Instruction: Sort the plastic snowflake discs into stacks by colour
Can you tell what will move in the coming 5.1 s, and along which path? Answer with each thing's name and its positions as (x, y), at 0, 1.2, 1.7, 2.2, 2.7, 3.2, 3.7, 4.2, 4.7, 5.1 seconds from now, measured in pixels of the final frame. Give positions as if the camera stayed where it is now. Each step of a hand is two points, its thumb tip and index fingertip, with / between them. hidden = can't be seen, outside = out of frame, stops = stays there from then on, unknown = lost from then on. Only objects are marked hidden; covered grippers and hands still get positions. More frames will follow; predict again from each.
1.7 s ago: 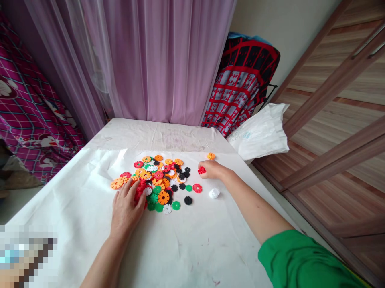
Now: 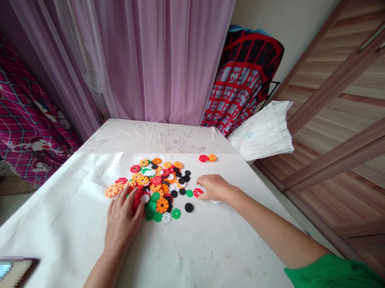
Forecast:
single red disc: (197, 193) (208, 158) hidden hidden hidden hidden hidden hidden hidden hidden
stack of white discs: (216, 201) (216, 201) (216, 201) (216, 201) (215, 197) (195, 160) stops
right hand: (201, 197)/(198, 187) (214, 158)/(211, 159) (211, 161)/(210, 162) (213, 179)/(209, 171) (216, 202)/(206, 191) (195, 163)/(192, 159) (193, 161)/(191, 156) (212, 201)/(206, 201) (201, 175)/(201, 166) (196, 165)/(197, 160)

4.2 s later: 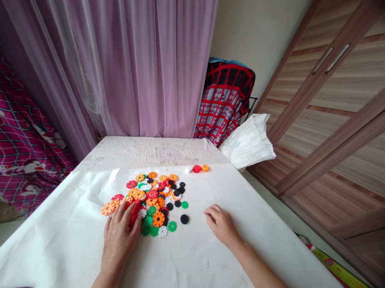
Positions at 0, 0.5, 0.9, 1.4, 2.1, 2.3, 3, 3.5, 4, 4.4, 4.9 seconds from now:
stack of black discs: (185, 219) (185, 219) (185, 219) (185, 219) (185, 219) (186, 220) (194, 189) (189, 179) (186, 174) stops
left hand: (136, 215)/(135, 205) (134, 215)/(131, 205) (136, 215)/(133, 205) (136, 214)/(133, 204) (133, 227)/(131, 216) (131, 237)/(129, 223) (123, 233)/(120, 219) (116, 212)/(112, 204) (116, 202)/(111, 195) stops
right hand: (209, 211)/(203, 213) (196, 187)/(196, 177) (191, 176)/(192, 171) (192, 176)/(191, 172) (185, 224)/(182, 211) (186, 221)/(180, 211) (190, 188)/(191, 184) (188, 180)/(188, 178) (188, 189)/(182, 185) (185, 189)/(181, 185) (189, 184)/(187, 181)

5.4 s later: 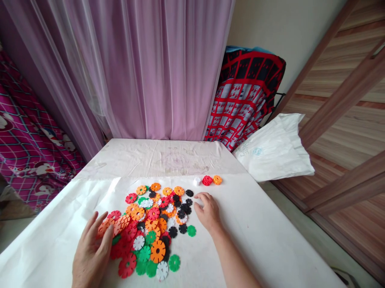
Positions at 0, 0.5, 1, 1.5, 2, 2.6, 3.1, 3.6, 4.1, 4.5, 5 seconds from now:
black snowflake disc: (189, 202) (191, 205) (188, 186) (188, 190) (192, 194) (194, 191) hidden hidden hidden hidden hidden
right hand: (197, 202)/(192, 196) (192, 208)/(191, 203) (189, 188)/(190, 185) (186, 191)/(183, 185) (191, 197)/(187, 191) (191, 192)/(189, 185) (199, 201)/(188, 189) (198, 200)/(190, 197) (195, 201)/(189, 200) (194, 200)/(189, 196) (183, 213)/(182, 204)

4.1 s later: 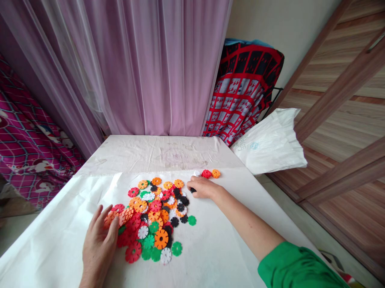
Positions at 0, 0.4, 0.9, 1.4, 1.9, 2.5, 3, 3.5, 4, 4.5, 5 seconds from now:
black snowflake disc: (185, 201) (185, 201) (185, 199) (198, 189) (194, 190) hidden hidden hidden hidden hidden hidden
black snowflake disc: hidden hidden hidden (186, 201) (186, 201) (185, 202) (190, 198) (194, 188) hidden hidden hidden
right hand: (195, 194)/(189, 193) (194, 193)/(189, 189) (184, 205)/(183, 197) (196, 192)/(199, 187) (193, 193)/(195, 187) (186, 206)/(185, 199) (190, 201)/(190, 196) (193, 191)/(194, 187) (193, 198)/(191, 194) (183, 205)/(183, 199) (185, 205)/(186, 197)

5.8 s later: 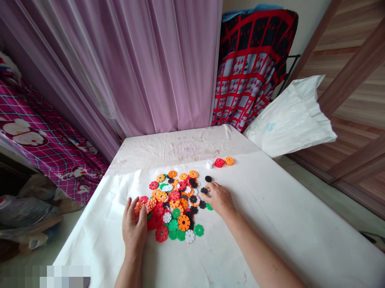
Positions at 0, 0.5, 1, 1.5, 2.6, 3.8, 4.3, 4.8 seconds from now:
black snowflake disc: (205, 190) (211, 177) (209, 177) hidden hidden hidden hidden hidden
black snowflake disc: hidden (193, 183) (193, 183) (193, 183) (197, 182) (214, 170) (209, 175) hidden
right hand: (205, 193)/(205, 190) (210, 180)/(213, 178) (208, 180)/(210, 177) (207, 182)/(209, 176) (198, 183)/(196, 182) (214, 173)/(214, 171) (210, 178)/(208, 176) (196, 186)/(194, 183)

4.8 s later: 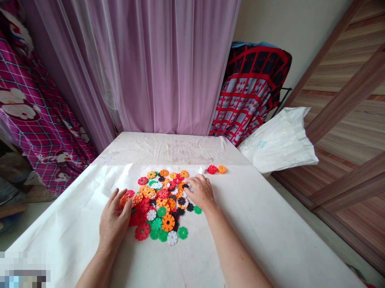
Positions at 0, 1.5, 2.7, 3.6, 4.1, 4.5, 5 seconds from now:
black snowflake disc: (186, 186) (182, 187) (200, 178) hidden hidden hidden hidden
black snowflake disc: (182, 201) (182, 201) (182, 201) (185, 203) (205, 177) (201, 180) hidden
right hand: (186, 188)/(184, 185) (183, 189)/(180, 186) (201, 181)/(201, 173) (184, 207)/(180, 202) (205, 179)/(204, 177) (200, 181)/(199, 179) (188, 206)/(187, 202)

